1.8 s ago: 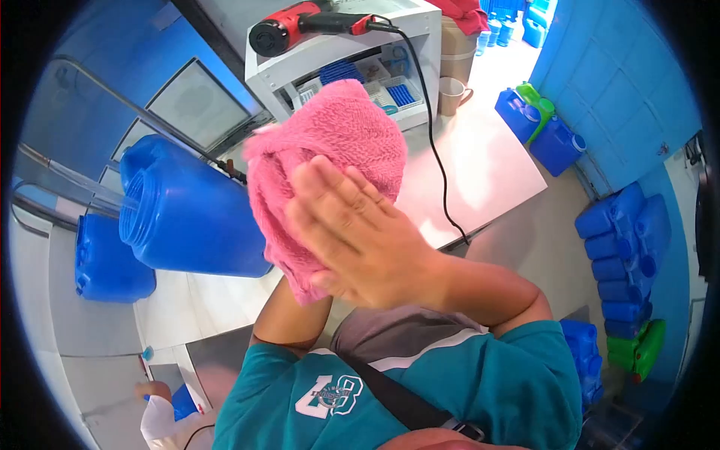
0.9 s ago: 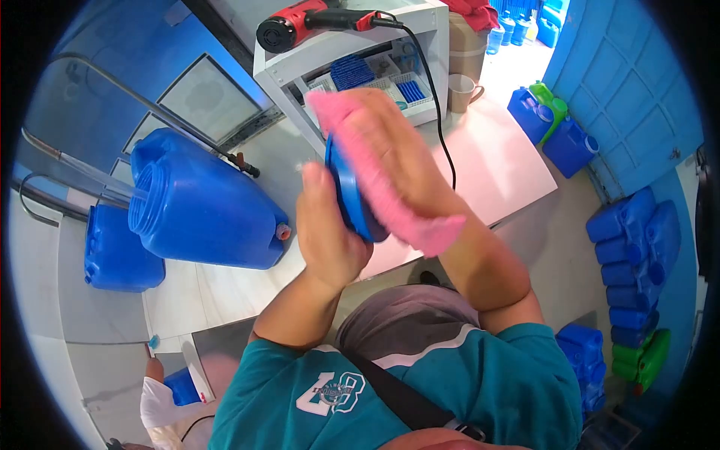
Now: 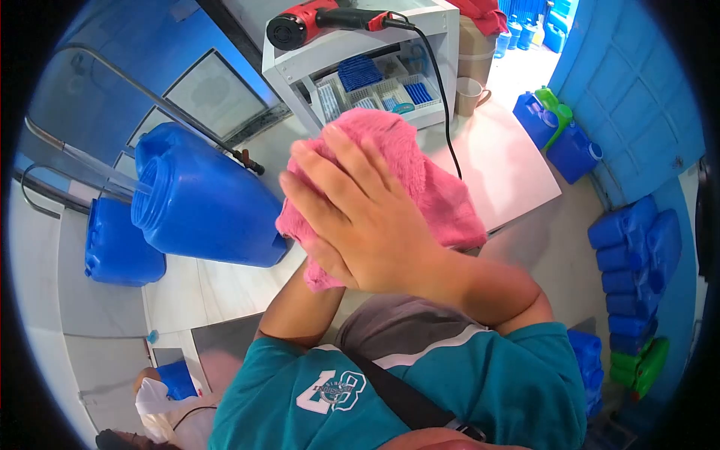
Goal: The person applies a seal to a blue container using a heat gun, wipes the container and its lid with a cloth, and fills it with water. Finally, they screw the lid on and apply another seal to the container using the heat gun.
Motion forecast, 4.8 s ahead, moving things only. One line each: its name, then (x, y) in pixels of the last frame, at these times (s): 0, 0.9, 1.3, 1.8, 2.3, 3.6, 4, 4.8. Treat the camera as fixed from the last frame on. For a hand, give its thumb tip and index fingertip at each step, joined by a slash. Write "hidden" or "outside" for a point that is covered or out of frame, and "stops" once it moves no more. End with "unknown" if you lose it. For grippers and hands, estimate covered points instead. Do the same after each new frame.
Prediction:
pink cloth: (399, 174) (380, 192) (393, 184) (371, 183) (368, 167) (350, 177) (352, 172) (396, 38)
round blue lid: hidden (351, 184) (396, 217) (324, 175) hidden (300, 146) (309, 165) (345, 223)
left hand: (304, 166)/(347, 138) (305, 163)/(365, 140) (405, 232)/(417, 196) (248, 176)/(333, 132) (294, 172)/(348, 145) (236, 187)/(300, 121) (243, 190)/(289, 139) unknown
right hand: (309, 238)/(294, 176) (374, 180)/(361, 124) (365, 129)/(344, 109) (370, 179)/(371, 117) (314, 232)/(296, 174) (368, 171)/(388, 111) (359, 156)/(370, 118) unknown

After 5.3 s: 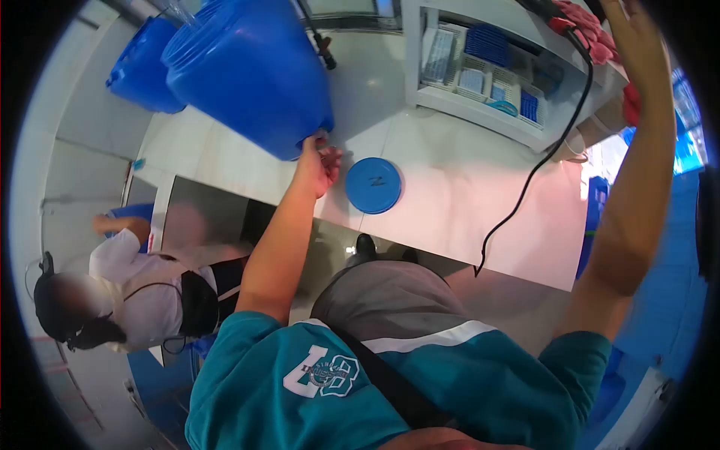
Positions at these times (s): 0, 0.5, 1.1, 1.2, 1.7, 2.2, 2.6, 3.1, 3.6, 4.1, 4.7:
pink cloth: (588, 34) (588, 34) (588, 34) (588, 34) (588, 34) (606, 37) (626, 61) (324, 143) (258, 79) (274, 149) (199, 102)
blue wide-mouth water container: (253, 73) (253, 73) (252, 62) (252, 64) (252, 67) (252, 67) (252, 67) (252, 67) (248, 69) (260, 71) (264, 49)
left hand: (323, 135)/(333, 147) (318, 139)/(331, 152) outside outside (184, 62)/(180, 51) (387, 220)/(394, 189) (475, 178)/(463, 73) (297, 167)/(305, 116) outside outside outside

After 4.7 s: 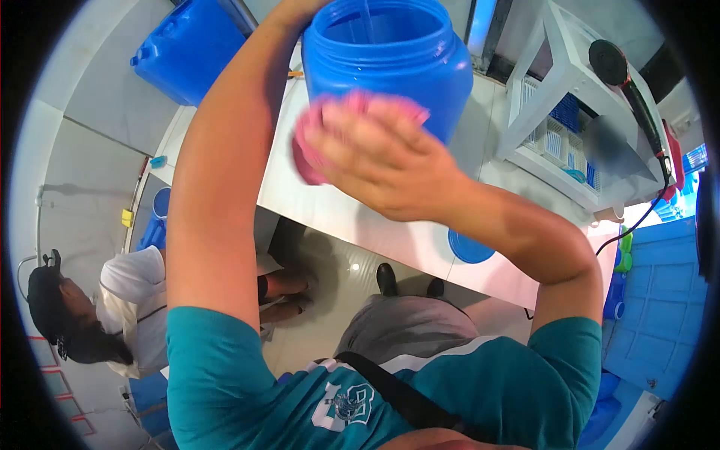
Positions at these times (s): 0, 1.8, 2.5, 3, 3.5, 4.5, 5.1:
pink cloth: (343, 124) (437, 66) (417, 7) (453, 54) (488, 114) (462, 22) (278, 151)
blue wide-mouth water container: (388, 67) (349, 85) (372, 79) (391, 104) (409, 131) (374, 120) (368, 139)
right hand: (352, 177)/(331, 150) (472, 54)/(469, 40) (425, 19)/(412, 13) unknown

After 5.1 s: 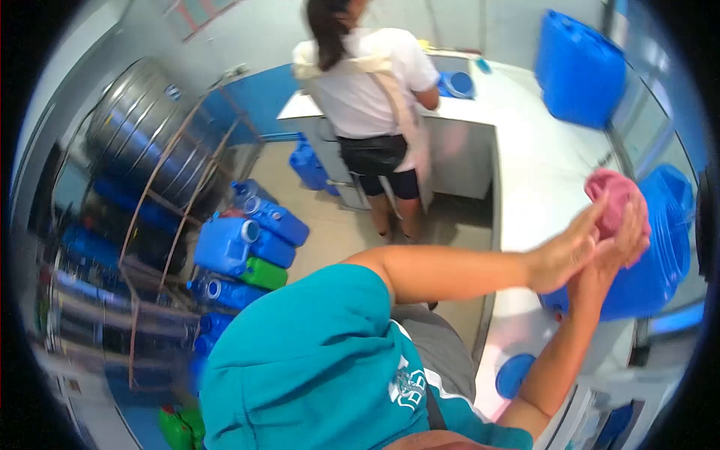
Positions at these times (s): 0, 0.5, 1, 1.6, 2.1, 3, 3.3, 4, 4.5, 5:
pink cloth: (615, 202) (636, 180) (663, 175) (679, 203) (687, 160) (637, 173) (673, 192) (613, 226) (567, 245) (569, 230)
blue wide-mouth water container: (641, 259) (637, 255) (647, 252) (651, 249) (655, 245) (662, 240) (656, 243) (656, 244) (648, 252) (621, 247)
left hand: (593, 255)/(599, 196) (638, 184)/(642, 184) (654, 185)/(662, 175) (678, 206)/(675, 220) (684, 166)/(689, 180) (636, 184)/(642, 191) (667, 183)/(670, 193) (666, 181)/(666, 203) (573, 245)/(577, 244) (578, 238)/(577, 240)
right hand: (595, 225)/(629, 205) (657, 310)/(674, 305) (659, 311)/(673, 299) (656, 315)/(670, 305) (658, 309)/(673, 306) (657, 310)/(669, 305) (655, 309)/(668, 305) (654, 310)/(669, 307) (653, 318)/(668, 310) (676, 306)/(671, 273)

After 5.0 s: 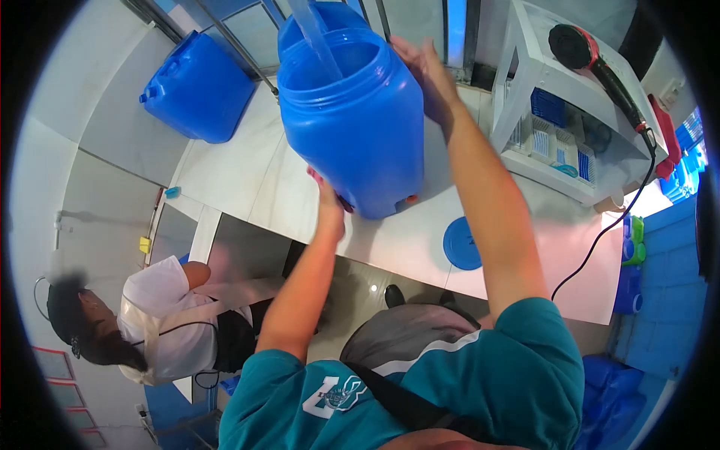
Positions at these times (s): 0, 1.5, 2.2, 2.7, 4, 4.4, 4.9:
pink cloth: (319, 180) (418, 166) (410, 85) (323, 7) (374, 186) (291, 114) (278, 84)
left hand: (328, 172)/(334, 167) (263, 76)/(283, 59) (305, 144)/(271, 94) (361, 153)/(271, 108) (259, 220)/(264, 183) (265, 210)/(248, 148) (262, 71)/(277, 63)
right hand: (429, 43)/(391, 47) (384, 181)/(390, 151) (419, 81)/(408, 47) (322, 1)/(314, 2) (369, 203)/(342, 205) (296, 181)/(260, 164) (403, 77)/(417, 35)

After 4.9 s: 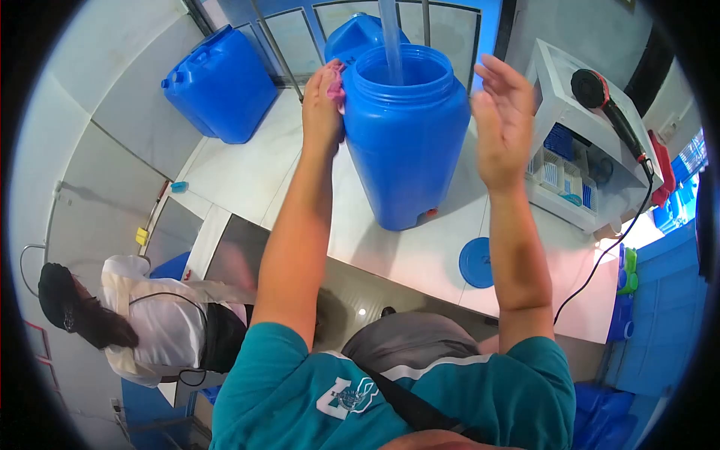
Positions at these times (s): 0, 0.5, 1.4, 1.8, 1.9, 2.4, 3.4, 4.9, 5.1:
pink cloth: (336, 85) (337, 95) (385, 18) (366, 47) (361, 56) (331, 108) (459, 89) (389, 135) (369, 154)
blue wide-mouth water container: (402, 124) (392, 121) (389, 105) (393, 104) (392, 104) (394, 125) (399, 124) (424, 100) (424, 100)
left hand: (327, 69)/(336, 65) (327, 78)/(337, 59) (382, 15)/(384, 21) (344, 91)/(352, 94) (342, 124)/(348, 119) (324, 102)/(319, 84) (331, 65)/(355, 54) (281, 178)/(299, 115) (314, 157)/(330, 113)
right hand: (477, 98)/(488, 66) (457, 104)/(459, 81) (455, 108)/(464, 76) (457, 112)/(466, 79) (457, 111)/(465, 78) (459, 119)/(467, 88) (466, 86)/(455, 66) (332, 176)/(313, 154) (416, 175)/(412, 145)

